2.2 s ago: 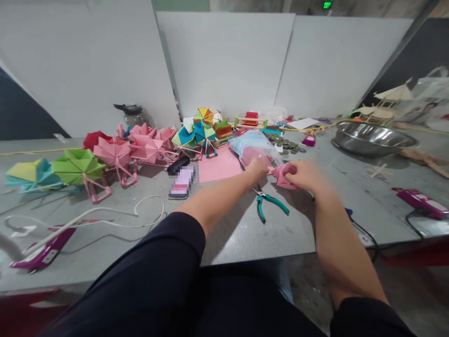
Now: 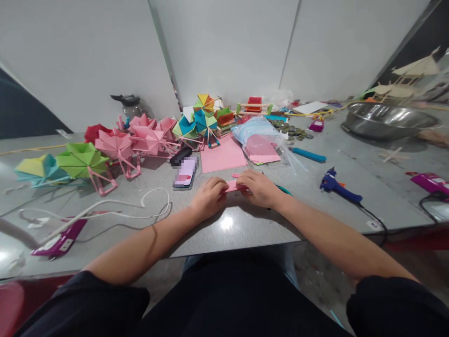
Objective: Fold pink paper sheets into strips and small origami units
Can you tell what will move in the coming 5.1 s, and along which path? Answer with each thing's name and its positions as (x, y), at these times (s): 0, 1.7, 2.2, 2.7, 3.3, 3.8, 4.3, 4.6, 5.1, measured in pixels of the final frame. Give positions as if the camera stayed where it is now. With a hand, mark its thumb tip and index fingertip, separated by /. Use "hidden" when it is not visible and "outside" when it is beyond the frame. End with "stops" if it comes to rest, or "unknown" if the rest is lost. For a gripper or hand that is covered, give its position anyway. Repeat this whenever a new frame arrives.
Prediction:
small stack of pink paper pieces: (232, 185) (274, 179) (278, 185) (276, 182) stops
teal-handled pliers: (282, 190) (289, 182) (274, 182) (278, 182) stops
left hand: (222, 195)/(229, 191) (269, 184)/(271, 182) (269, 179)/(271, 183) (226, 168)/(227, 160) (223, 165)/(224, 164) (222, 165)/(221, 160) (225, 163)/(226, 160) (229, 166)/(226, 166) (232, 166)/(225, 166)
right hand: (242, 190)/(236, 189) (283, 167)/(287, 157) (273, 174)/(276, 167) (275, 163)/(281, 165) (228, 183)/(230, 178) (227, 171)/(240, 167) (229, 172)/(240, 164) (230, 171)/(239, 165) (231, 172)/(234, 159)

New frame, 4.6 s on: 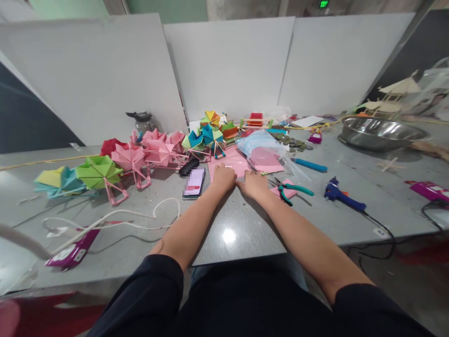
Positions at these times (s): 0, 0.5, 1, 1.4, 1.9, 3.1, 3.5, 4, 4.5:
large pink paper sheet: (232, 164) (231, 163) (231, 162) (238, 162) (232, 171) (248, 224) (237, 240) (219, 228) (223, 230)
left hand: (235, 176)/(232, 176) (239, 176)/(232, 176) (235, 175)/(231, 175) (226, 173)/(227, 174) (229, 190)/(226, 187) (229, 199)/(234, 192) (229, 224)/(228, 207) (221, 201)/(222, 189) (216, 209)/(230, 205)
right hand: (237, 181)/(245, 175) (237, 182)/(240, 169) (239, 181)/(240, 168) (249, 169)/(250, 162) (246, 184)/(249, 179) (285, 208)/(273, 198) (263, 198)/(254, 183) (238, 212)/(239, 217) (239, 211)/(239, 208)

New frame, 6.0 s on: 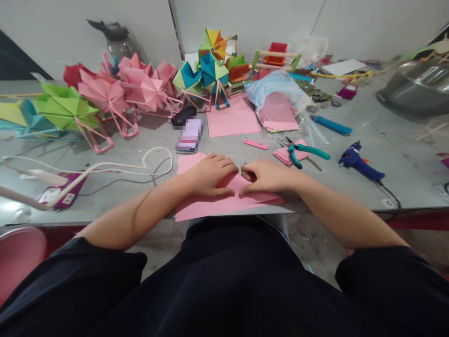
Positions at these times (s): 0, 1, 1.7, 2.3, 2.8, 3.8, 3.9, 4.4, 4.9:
large pink paper sheet: (224, 197) (225, 196) (227, 174) (226, 174) (224, 174) (222, 179) stops
left hand: (234, 193)/(236, 176) (227, 190)/(237, 176) (232, 175)/(239, 163) (230, 174)/(235, 158) (229, 174)/(232, 158) (233, 179)/(235, 163) stops
right hand: (238, 196)/(252, 181) (240, 194)/(246, 179) (245, 173)/(250, 166) (234, 172)/(235, 163) (236, 173)/(235, 168) (238, 179)/(234, 167) stops

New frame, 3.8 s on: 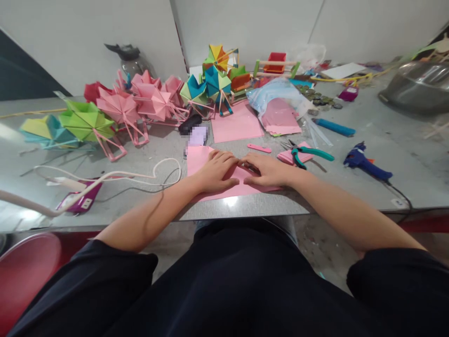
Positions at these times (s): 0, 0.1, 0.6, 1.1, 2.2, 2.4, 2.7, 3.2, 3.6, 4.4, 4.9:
left hand: (238, 182)/(240, 167) (238, 182)/(241, 167) (238, 184)/(240, 167) (238, 185)/(240, 165) (222, 194)/(239, 177) (222, 193)/(239, 178) (223, 194)/(239, 178) (229, 192)/(239, 183) (240, 193)/(237, 188) (238, 193)/(246, 184) (242, 198)/(248, 189)
right hand: (244, 182)/(239, 170) (243, 182)/(238, 169) (244, 183)/(238, 170) (244, 183)/(237, 169) (254, 187)/(263, 181) (262, 190)/(272, 184) (265, 185)/(259, 185) (276, 198)/(266, 194) (279, 193)/(270, 190) (288, 191)/(276, 195) (275, 197)/(266, 193)

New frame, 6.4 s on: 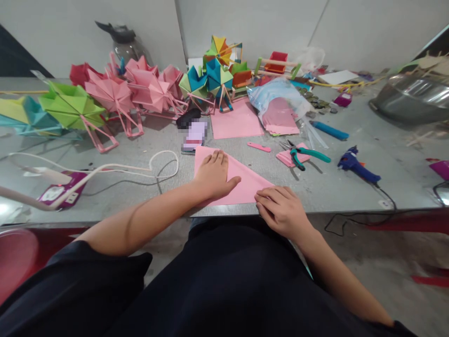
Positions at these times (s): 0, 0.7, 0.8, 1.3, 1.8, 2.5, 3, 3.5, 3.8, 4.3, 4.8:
large pink paper sheet: (229, 180) (230, 180) (231, 179) (235, 180) (233, 179) (252, 179) (253, 161) (242, 165) (244, 172) (245, 188) (243, 185)
left hand: (239, 177)/(227, 155) (240, 179)/(230, 154) (241, 179)/(230, 154) (239, 179)/(229, 153) (239, 180)/(227, 153) (210, 148)/(218, 135) (226, 174)/(211, 159) (215, 176)/(195, 151) (246, 208)/(240, 180) (248, 220)/(234, 191) (216, 195)/(226, 191)
right hand: (258, 203)/(252, 202) (243, 178)/(232, 168) (252, 183)/(239, 173) (298, 216)/(280, 204) (270, 201)/(258, 193) (277, 209)/(268, 215) (280, 178)/(272, 179) unknown

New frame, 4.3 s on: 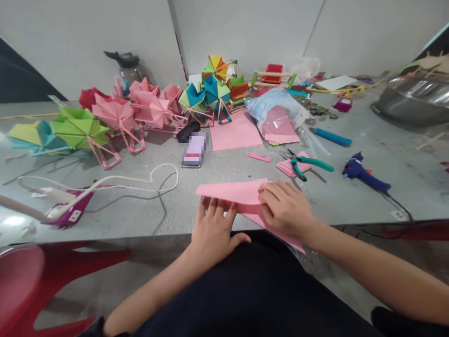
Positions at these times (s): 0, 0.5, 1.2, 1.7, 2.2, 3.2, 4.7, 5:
large pink paper sheet: (246, 200) (243, 199) (261, 194) (259, 195) (258, 193) (254, 189) (251, 189) (247, 195)
left hand: (251, 235)/(235, 204) (215, 210)/(226, 205) (239, 229)/(243, 224) (232, 238)/(231, 222) (225, 236)/(225, 219) (228, 235)/(226, 214) (234, 229)/(228, 212) (234, 229)/(228, 211)
right hand: (263, 198)/(259, 201) (263, 200)/(259, 203) (236, 203)/(233, 184) (237, 204)/(230, 185) (235, 201)/(228, 185) (227, 236)/(217, 209) (232, 216)/(233, 182) (236, 192)/(240, 166)

